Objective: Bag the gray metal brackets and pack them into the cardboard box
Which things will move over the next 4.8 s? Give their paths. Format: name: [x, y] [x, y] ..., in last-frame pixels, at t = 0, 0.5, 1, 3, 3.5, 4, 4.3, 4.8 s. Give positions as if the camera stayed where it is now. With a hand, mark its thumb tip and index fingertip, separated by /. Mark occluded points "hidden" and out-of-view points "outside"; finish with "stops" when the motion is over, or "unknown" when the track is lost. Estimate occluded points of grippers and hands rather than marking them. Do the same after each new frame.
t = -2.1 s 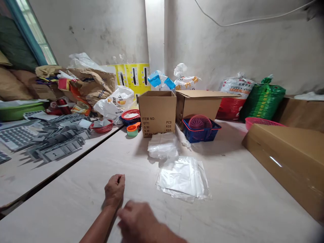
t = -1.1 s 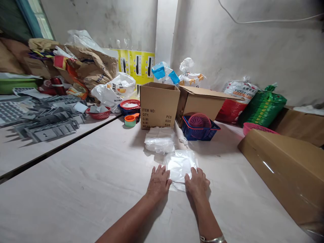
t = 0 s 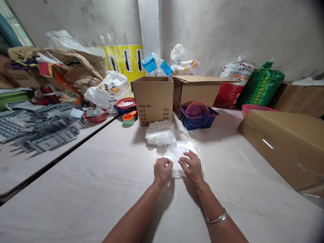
gray metal bracket: hidden hidden hidden outside [15, 166] [65, 159] [98, 200] [117, 200]
clear plastic bag: [178, 158] [171, 160] [174, 161] hidden hidden [150, 168] [155, 169] [145, 171]
left hand: [172, 162]/[172, 165] [165, 158]/[162, 166] [170, 161]/[163, 168] [128, 166]/[122, 162] [42, 161]/[37, 167] [76, 160]/[79, 167] [114, 196]/[110, 214] [132, 192]/[128, 206]
right hand: [181, 160]/[180, 160] [171, 165]/[174, 159] [180, 161]/[178, 161] unknown

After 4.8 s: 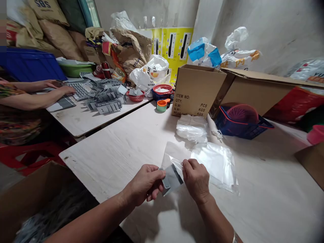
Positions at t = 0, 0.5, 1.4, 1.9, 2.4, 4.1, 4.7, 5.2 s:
gray metal bracket: [171, 179] [164, 174] [174, 179] [173, 180] [169, 176] [174, 184] stops
clear plastic bag: [175, 157] [185, 153] [205, 161] [220, 166] [231, 164] [189, 161] [195, 156] [198, 154]
left hand: [168, 172]/[163, 184] [159, 169]/[157, 180] [165, 174]/[163, 186] [165, 176]/[162, 187] [166, 172]/[162, 182] [178, 168]/[182, 157] [182, 144]/[186, 143] [193, 151]/[195, 153]
right hand: [186, 163]/[184, 164] [183, 167]/[178, 164] [214, 162]/[216, 160] [223, 165]/[221, 164] [218, 160]/[217, 157] unknown

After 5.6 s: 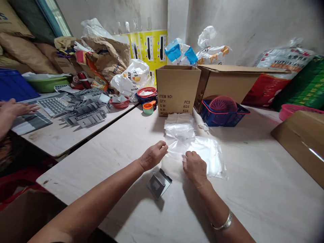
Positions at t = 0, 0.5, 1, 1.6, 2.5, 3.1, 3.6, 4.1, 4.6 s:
gray metal bracket: [159, 184] [159, 184] [153, 186] [154, 182] [149, 181] [155, 184] [158, 177] [160, 176] [162, 171]
clear plastic bag: [175, 157] [169, 156] [166, 158] [163, 158] [160, 164] [163, 168] stops
left hand: [166, 152]/[168, 151] [150, 167]/[152, 162] [153, 179]/[152, 180] [153, 173]/[151, 177] [149, 172]/[147, 175] [157, 173]/[155, 176] [154, 176]/[153, 175] [152, 177]/[152, 181] [156, 185]/[154, 187]
right hand: [186, 156]/[187, 157] [177, 165]/[179, 165] [175, 167]/[178, 167] [174, 169]/[175, 168] [168, 180]/[165, 176] [164, 177]/[164, 174] [168, 168]/[168, 168] [168, 167]/[168, 167] [170, 163]/[171, 163]

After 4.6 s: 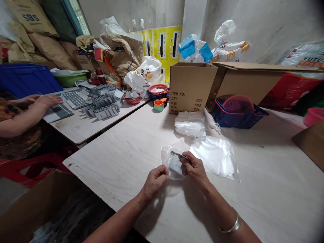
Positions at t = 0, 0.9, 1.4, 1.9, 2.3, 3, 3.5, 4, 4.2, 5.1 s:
gray metal bracket: [177, 164] [171, 172] [169, 165] [170, 166] [174, 172] [171, 172] [173, 172] [174, 170] stops
clear plastic bag: [173, 162] [169, 163] [165, 164] [169, 167] [174, 175] [171, 172] [173, 170] [174, 170] stops
left hand: [168, 177]/[166, 179] [168, 171]/[170, 166] [165, 170]/[169, 169] [167, 170]/[167, 173] [164, 166]/[165, 170] [164, 167]/[163, 168] [170, 188]/[175, 182] [170, 192]/[175, 188] [170, 185]/[174, 183] [168, 176]/[169, 166]
right hand: [182, 158]/[182, 158] [179, 174]/[174, 169] [179, 164]/[182, 168] [179, 162]/[181, 166] [184, 163]/[187, 167] [182, 171]/[184, 174] [181, 193]/[177, 195] [174, 186]/[172, 188] [177, 183]/[173, 185] [177, 181]/[173, 180]

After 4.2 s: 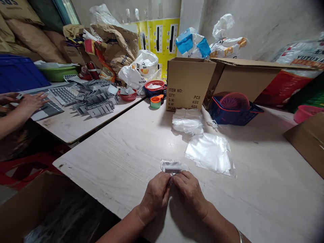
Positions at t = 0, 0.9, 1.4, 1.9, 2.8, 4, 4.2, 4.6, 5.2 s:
gray metal bracket: [173, 168] [173, 168] [173, 168] [173, 171] [160, 164] [140, 144] [140, 144] [139, 143] [138, 141]
clear plastic bag: [173, 167] [173, 166] [173, 167] [173, 170] [160, 163] [140, 145] [140, 145] [139, 143] [138, 141]
left hand: [168, 184]/[172, 182] [166, 175]/[167, 165] [166, 174]/[169, 167] [165, 176]/[172, 166] [161, 176]/[164, 175] [132, 156]/[132, 153] [134, 153]/[136, 151] [138, 156]/[139, 149] [137, 156]/[139, 149]
right hand: [176, 181]/[172, 183] [176, 179]/[171, 179] [178, 175]/[175, 165] [178, 178]/[176, 171] [173, 179]/[165, 170] [166, 186]/[163, 185] [157, 177]/[158, 175] [141, 157]/[143, 150] [143, 148]/[137, 142]

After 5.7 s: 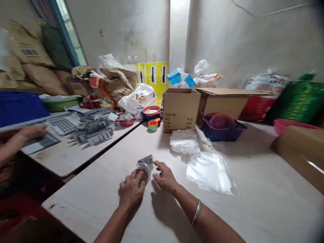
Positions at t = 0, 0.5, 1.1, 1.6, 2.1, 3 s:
clear plastic bag: hidden [205, 168] [204, 171] [198, 174] [195, 178] [195, 181]
left hand: [142, 181]/[144, 171] [147, 175]/[144, 168] [194, 174]/[191, 181] [192, 175]/[190, 181] [191, 176]/[188, 182] [192, 179]/[184, 174]
right hand: [157, 175]/[154, 163] [209, 178]/[204, 173] [211, 176]/[208, 176] [204, 182]/[200, 181] [194, 189]/[197, 178] [204, 180]/[202, 181]

